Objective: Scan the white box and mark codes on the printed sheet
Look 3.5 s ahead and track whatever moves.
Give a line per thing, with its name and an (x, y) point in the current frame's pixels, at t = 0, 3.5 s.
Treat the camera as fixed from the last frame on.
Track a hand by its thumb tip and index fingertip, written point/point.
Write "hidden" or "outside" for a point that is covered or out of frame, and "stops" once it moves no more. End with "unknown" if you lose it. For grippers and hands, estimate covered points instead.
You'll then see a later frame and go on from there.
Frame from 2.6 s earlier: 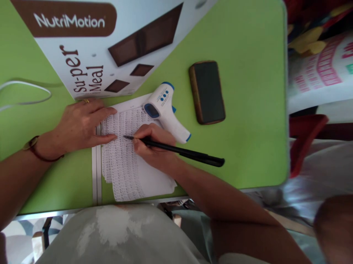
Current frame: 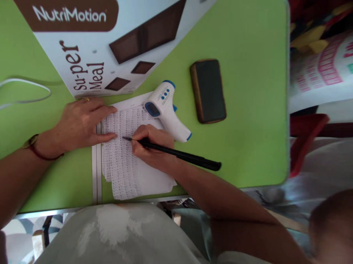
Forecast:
white NutriMotion box: (113, 38) (97, 56)
black pen: (172, 152) (139, 168)
left hand: (116, 135)/(115, 112) (87, 87)/(79, 78)

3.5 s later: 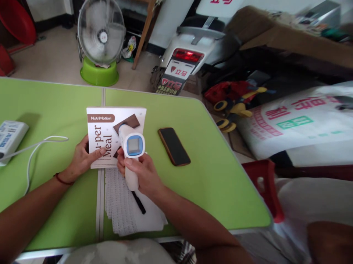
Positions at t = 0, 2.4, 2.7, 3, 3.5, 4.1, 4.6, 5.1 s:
white NutriMotion box: (113, 135) (121, 122) stops
black pen: (136, 197) (136, 197) (134, 181) (141, 188) (151, 175) stops
left hand: (108, 148)/(102, 141) (109, 154)/(104, 141) (122, 174)/(117, 166) (123, 184)/(117, 164) (124, 184)/(116, 166) stops

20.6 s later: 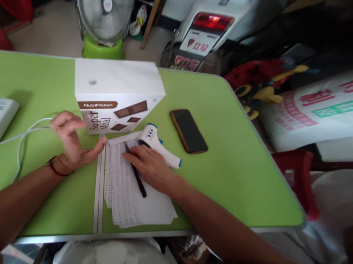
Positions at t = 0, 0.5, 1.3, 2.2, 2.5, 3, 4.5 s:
white NutriMotion box: (117, 97) (113, 101) (106, 105) (108, 104) (108, 103) (108, 103) (116, 95)
black pen: (135, 171) (137, 180) stops
white and blue handheld scanner (infrared thermometer): (157, 145) (149, 140) (124, 121) (121, 119) (121, 119) (122, 119) (152, 139)
left hand: (102, 135)/(87, 122) (103, 130)/(97, 108) (97, 123)/(91, 113) (98, 122)/(94, 113) (98, 122)/(94, 113) (99, 122)/(94, 114) (108, 124)/(98, 110)
right hand: (135, 158)/(123, 156) (153, 150)/(155, 142) (105, 133)/(109, 131) (101, 129)/(105, 130) (101, 129)/(105, 130) (101, 129)/(106, 132) (154, 151)/(153, 135)

